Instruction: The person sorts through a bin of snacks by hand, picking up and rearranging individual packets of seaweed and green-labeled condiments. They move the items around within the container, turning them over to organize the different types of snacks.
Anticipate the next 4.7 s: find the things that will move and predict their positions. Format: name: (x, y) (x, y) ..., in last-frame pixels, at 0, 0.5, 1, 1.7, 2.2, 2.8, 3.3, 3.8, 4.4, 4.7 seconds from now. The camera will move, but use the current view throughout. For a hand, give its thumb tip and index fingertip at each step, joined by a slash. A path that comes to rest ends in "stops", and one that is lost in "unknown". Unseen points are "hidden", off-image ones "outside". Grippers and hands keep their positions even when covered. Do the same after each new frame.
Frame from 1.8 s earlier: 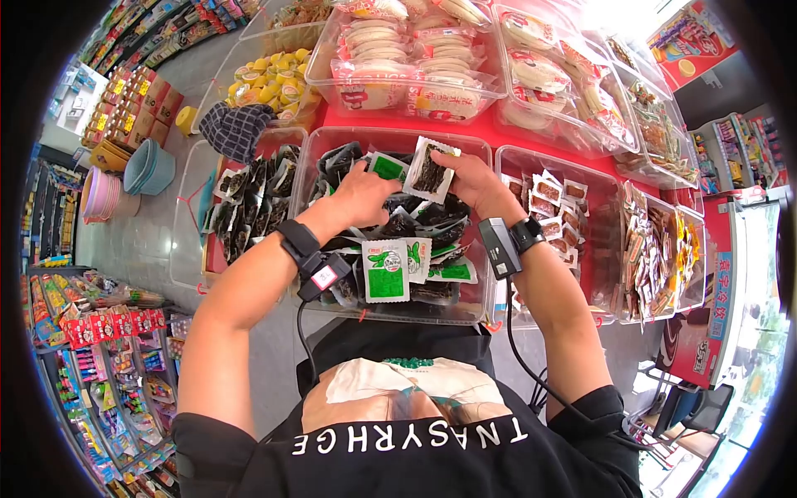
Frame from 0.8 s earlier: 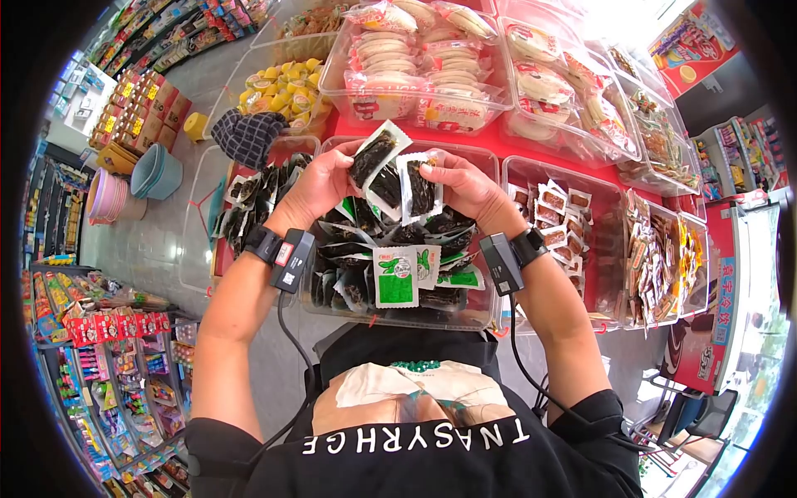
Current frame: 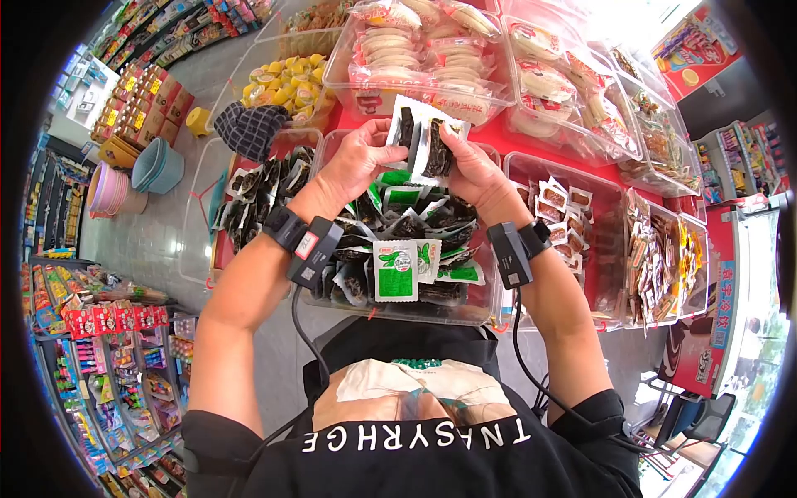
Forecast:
stack of white-edged seaweed packets: (437, 148) (440, 159) (440, 174) (430, 176) (430, 180) (432, 177) (412, 194) (411, 206) (412, 207) hidden
green-backed seaweed packet: (405, 133) (418, 151) hidden hidden hidden hidden hidden hidden hidden hidden
left hand: (404, 149)/(404, 124) (409, 221)/(416, 215) (389, 246)/(412, 245) (395, 223)/(394, 220) (398, 225)/(402, 221) (402, 232)/(401, 230) (386, 246)/(410, 237) (387, 243)/(408, 238) (389, 243)/(401, 232) (391, 241)/(409, 229)
right hand: (444, 125)/(419, 127) (444, 139)/(431, 140) (441, 156)/(432, 156) (422, 173)/(423, 169) (419, 178)/(423, 172) (425, 184)/(421, 171) (412, 211)/(412, 182) (416, 226)/(411, 194) (421, 219)/(422, 196) (438, 244)/(430, 226)

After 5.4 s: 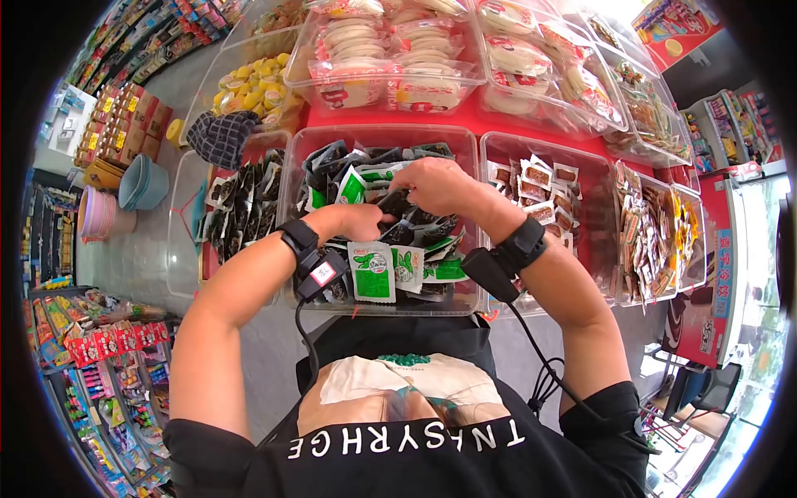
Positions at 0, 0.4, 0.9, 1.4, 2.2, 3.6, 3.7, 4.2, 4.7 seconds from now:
bunch of dark seaweed packets: hidden hidden hidden hidden hidden (439, 161) (443, 157) (433, 140) (427, 139)
left hand: (375, 235)/(393, 227) (365, 244)/(385, 241) (359, 244)/(386, 236) (373, 235)/(388, 230) (376, 224)/(379, 223) (401, 210)/(405, 162) (404, 204)/(405, 153) (395, 206)/(402, 158) (387, 206)/(385, 164)
right hand: (416, 197)/(399, 188) (402, 202)/(390, 200) (405, 212)/(401, 202) (425, 207)/(422, 200) (435, 204)/(426, 194) (446, 160)/(445, 136) (448, 158)/(449, 134) (439, 147)/(443, 126) (432, 145)/(438, 125)

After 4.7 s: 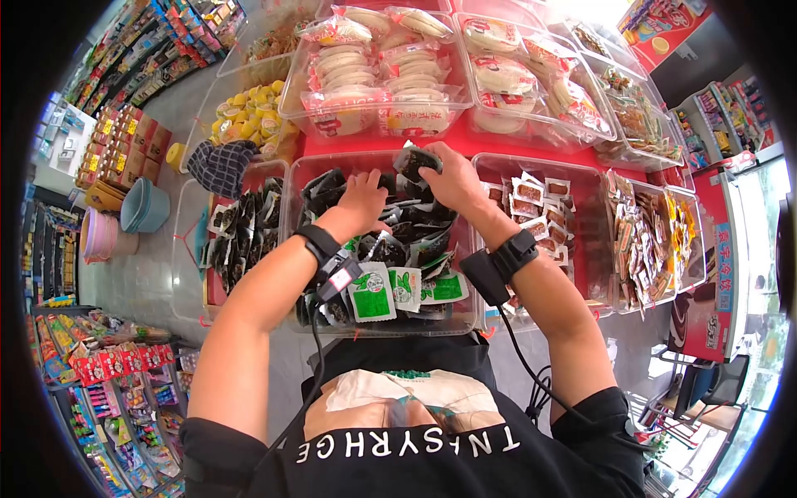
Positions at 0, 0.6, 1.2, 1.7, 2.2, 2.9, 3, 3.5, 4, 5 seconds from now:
bunch of dark seaweed packets: (418, 164) (412, 164) (377, 185) hidden hidden hidden hidden hidden hidden hidden
handful of clear-wrapped seaweed packets: hidden hidden hidden hidden hidden (340, 185) (340, 182) (347, 149) (319, 183) hidden
left hand: (384, 231)/(380, 190) (381, 231)/(378, 189) (377, 232)/(378, 194) (357, 204)/(357, 178) (324, 202)/(324, 191) (331, 185)/(329, 184) (330, 183)/(329, 182) (336, 183)/(331, 166) (344, 235)/(347, 206) (324, 202)/(323, 189)
right hand: (423, 171)/(429, 150) (418, 171)/(422, 150) (387, 191)/(381, 181) (420, 196)/(421, 184) (411, 187)/(407, 177) (349, 201)/(347, 163) (340, 202)/(334, 164) (344, 166)/(355, 148) (321, 200)/(327, 168) (343, 196)/(346, 186)

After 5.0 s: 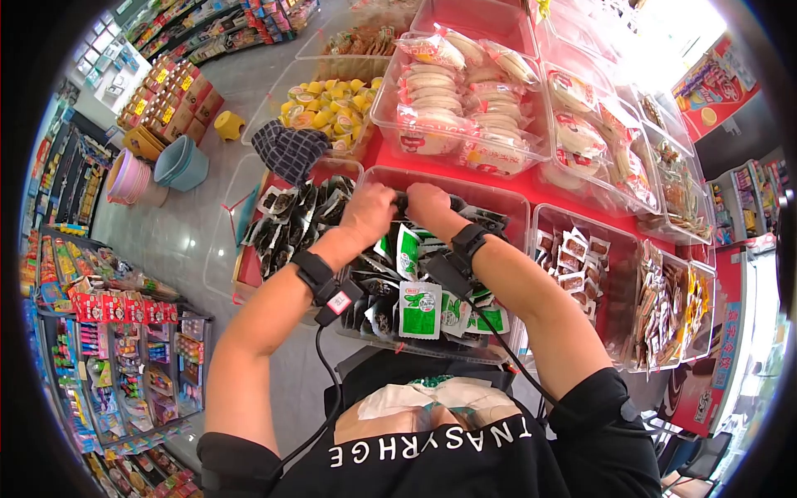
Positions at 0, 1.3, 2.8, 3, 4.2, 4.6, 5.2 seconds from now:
left hand: (394, 214)/(395, 201) (385, 193)/(397, 187) (388, 187)/(397, 178) (388, 190)/(395, 179) (407, 220)/(408, 213) stops
right hand: (409, 212)/(413, 203) (421, 201)/(421, 195) (415, 195)/(415, 195) (399, 200)/(396, 195) (440, 217)/(437, 212) (449, 207)/(446, 200) (443, 219)/(442, 213)

